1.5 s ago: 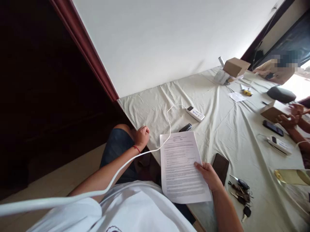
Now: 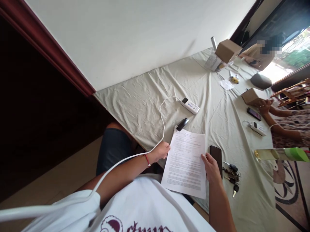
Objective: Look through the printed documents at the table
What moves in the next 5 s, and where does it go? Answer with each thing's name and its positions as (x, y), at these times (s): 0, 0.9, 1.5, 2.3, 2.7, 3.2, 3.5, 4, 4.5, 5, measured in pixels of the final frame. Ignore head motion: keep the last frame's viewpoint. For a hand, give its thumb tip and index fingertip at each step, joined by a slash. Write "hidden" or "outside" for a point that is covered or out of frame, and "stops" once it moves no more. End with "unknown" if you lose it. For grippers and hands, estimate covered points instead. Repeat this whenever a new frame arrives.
stack of printed documents: (186, 162) (186, 164) (186, 162) (182, 167) (183, 167) (183, 166) (182, 170) (182, 171) (185, 172) (184, 164)
left hand: (173, 148)/(169, 152) (173, 133)/(173, 138) (176, 133)/(174, 134) (173, 136)/(173, 138) unknown
right hand: (201, 154)/(199, 154) (202, 157)/(200, 157) (204, 148)/(204, 146) (171, 113)/(174, 108) (171, 114)/(174, 109) (172, 113)/(174, 110) (187, 110)/(185, 109) (202, 153)/(203, 149) (205, 174)/(206, 169) (196, 170)/(195, 162)

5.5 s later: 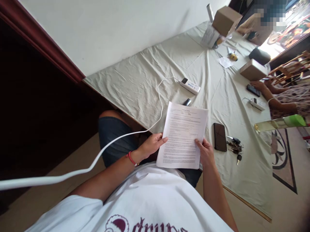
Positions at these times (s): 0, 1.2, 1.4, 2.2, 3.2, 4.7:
stack of printed documents: (183, 135) (188, 140) (189, 141) (182, 144) (182, 146) (186, 148)
left hand: (171, 138)/(170, 140) (164, 143)/(165, 140) (165, 143)/(164, 140) (162, 143)/(155, 137) (165, 144)/(158, 145) (163, 142)/(159, 145)
right hand: (196, 139)/(195, 136) (210, 142)/(209, 141) (213, 144)/(212, 142) (197, 148)/(198, 144) (201, 149)/(201, 148) (207, 152)/(207, 150)

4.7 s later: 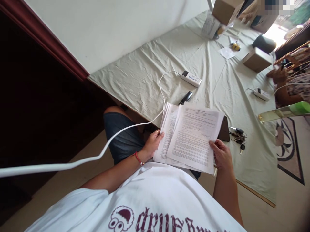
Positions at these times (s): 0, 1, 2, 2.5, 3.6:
stack of printed documents: (189, 138) (184, 137) (184, 136) (182, 136) (189, 139)
left hand: (166, 133)/(163, 136) (167, 133)/(164, 136) (165, 131)/(164, 135) (163, 131)/(158, 130) (180, 146)/(182, 143)
right hand: (209, 142)/(210, 140) (203, 139)/(203, 138) (204, 137)/(204, 138) (200, 137)/(200, 137) (204, 138)/(200, 137)

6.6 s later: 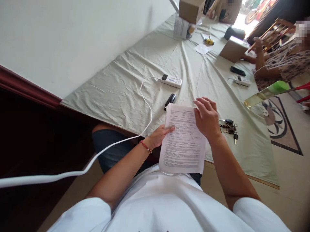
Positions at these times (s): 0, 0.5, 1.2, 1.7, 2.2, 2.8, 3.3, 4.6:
stack of printed documents: (184, 139) (183, 141) (184, 144) (181, 144) (174, 139) (175, 138) stops
left hand: (176, 127)/(178, 126) (174, 126)/(177, 125) (173, 122)/(177, 127) (169, 122)/(175, 123) (164, 125)/(163, 129) (160, 125)/(161, 129) (158, 125)/(158, 130) (159, 126)/(158, 131)
right hand: (199, 112)/(197, 103) (172, 108)/(168, 109) (174, 109)/(173, 113) (173, 109)/(174, 114) (173, 108)/(172, 112) (173, 105)/(173, 110) (174, 100)/(173, 99) (166, 100)/(163, 96)

